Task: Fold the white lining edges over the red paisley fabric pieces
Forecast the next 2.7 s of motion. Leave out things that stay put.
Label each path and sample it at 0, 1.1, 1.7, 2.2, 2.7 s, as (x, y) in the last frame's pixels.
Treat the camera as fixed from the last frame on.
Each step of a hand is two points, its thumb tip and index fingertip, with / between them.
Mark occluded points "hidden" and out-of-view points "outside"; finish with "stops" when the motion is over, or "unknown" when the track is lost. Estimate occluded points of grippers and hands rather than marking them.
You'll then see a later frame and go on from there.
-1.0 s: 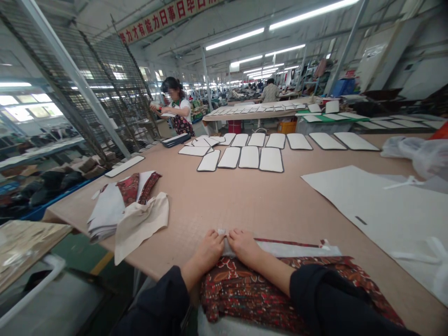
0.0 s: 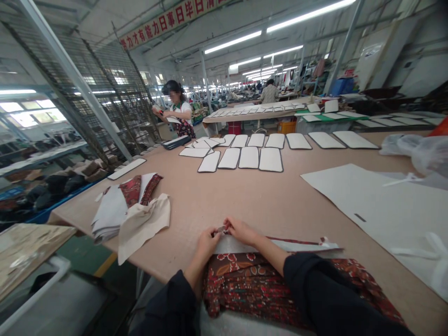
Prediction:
left hand: (220, 233)/(221, 235) (222, 237)/(225, 233) (222, 237)/(224, 236) (222, 236)/(226, 236) (235, 238)/(238, 235)
right hand: (231, 230)/(224, 226) (224, 228)/(222, 229) (223, 225)/(221, 225) (258, 243)/(256, 246) (273, 241)/(270, 242)

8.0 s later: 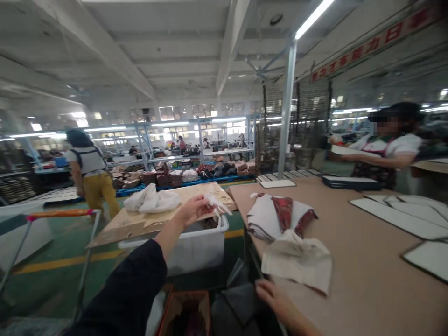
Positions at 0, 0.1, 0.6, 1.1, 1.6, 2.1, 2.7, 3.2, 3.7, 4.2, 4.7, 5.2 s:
tangled white tape strip: (216, 205) (226, 218) (296, 334) outside outside outside outside stops
left hand: (208, 201)/(209, 200) (220, 215)/(222, 213) outside outside outside outside unknown
right hand: (256, 281)/(251, 275) (261, 269)/(254, 264) outside unknown

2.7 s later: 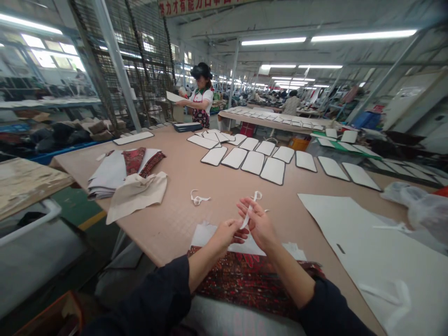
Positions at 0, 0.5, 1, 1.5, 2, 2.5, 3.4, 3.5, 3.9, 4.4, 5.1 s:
straight white tape strip: (246, 219) (239, 229) (257, 227) (250, 236) (243, 235) (243, 234) (245, 234) (247, 233) (253, 235) (258, 236) (243, 232)
left hand: (244, 220)/(246, 227) (241, 234)/(236, 227) (248, 237)/(245, 242) (211, 226)/(208, 229) (203, 228)/(205, 225) (204, 227)/(206, 223) (215, 234)/(223, 230) (219, 233)/(224, 231) (241, 239)/(244, 237) (250, 240)/(253, 237) (256, 243)/(260, 239)
right hand: (247, 210)/(246, 201) (244, 233)/(239, 230) (269, 218)/(261, 217) (281, 239)/(281, 241) (276, 244)/(275, 247) (276, 242)/(275, 245) (276, 241)/(274, 245) (276, 241)/(274, 244) (276, 240)/(274, 241) (275, 240)/(273, 240) (297, 245)/(296, 248)

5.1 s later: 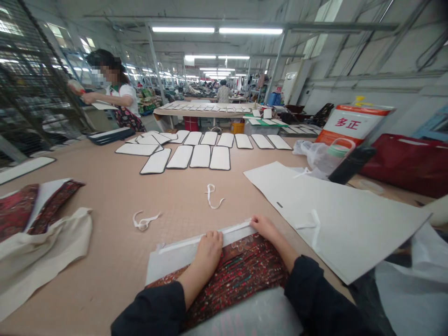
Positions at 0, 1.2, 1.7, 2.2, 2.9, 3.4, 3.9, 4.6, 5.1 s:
red paisley fabric piece with white lining: (227, 271) (227, 271) (220, 278) (220, 274) (231, 270) (235, 265) stops
left hand: (217, 243)/(221, 237) (201, 253)/(203, 252) (167, 266)/(172, 258) (167, 258)/(171, 260) (248, 223)/(245, 224) (248, 224)/(247, 224) stops

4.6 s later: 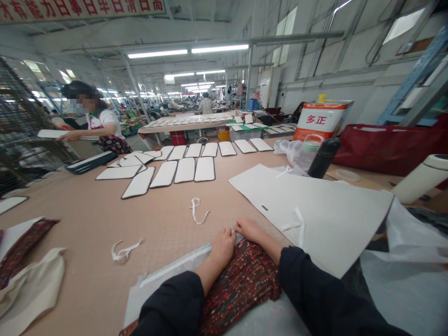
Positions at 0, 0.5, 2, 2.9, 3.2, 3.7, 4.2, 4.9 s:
red paisley fabric piece with white lining: (224, 285) (225, 284) (206, 306) (199, 310) (200, 313) stops
left hand: (234, 239)/(235, 237) (233, 239)/(236, 236) (169, 279)/(174, 280) (153, 286)/(153, 280) (145, 291)/(149, 285) (148, 298)/(147, 299) (148, 300)/(152, 295) (158, 283)/(159, 283)
right hand: (237, 228)/(237, 230) (238, 225)/(236, 227) (235, 247)/(230, 251) (168, 273)/(168, 273) (168, 274)/(169, 273) (168, 271)/(169, 271) (167, 274)/(168, 274) (168, 277)/(167, 277)

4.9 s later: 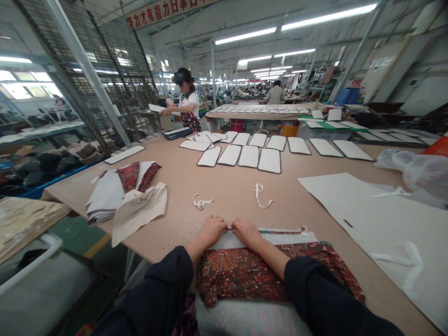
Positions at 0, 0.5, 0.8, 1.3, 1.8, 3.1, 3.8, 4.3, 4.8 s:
left hand: (227, 230)/(226, 230) (226, 229)/(229, 228) (227, 229)/(228, 232) (223, 231)/(223, 231) (217, 238)/(216, 239) (211, 235)/(207, 231) (204, 235)/(206, 231) (216, 232)/(215, 234) (219, 236)/(219, 234)
right hand: (235, 230)/(233, 229) (234, 228)/(234, 229) (236, 231)/(235, 232) (263, 233)/(260, 237) (234, 234)/(232, 238) (222, 233)/(220, 234) (229, 241)/(226, 240) (226, 237)/(221, 231) (227, 230)/(221, 225)

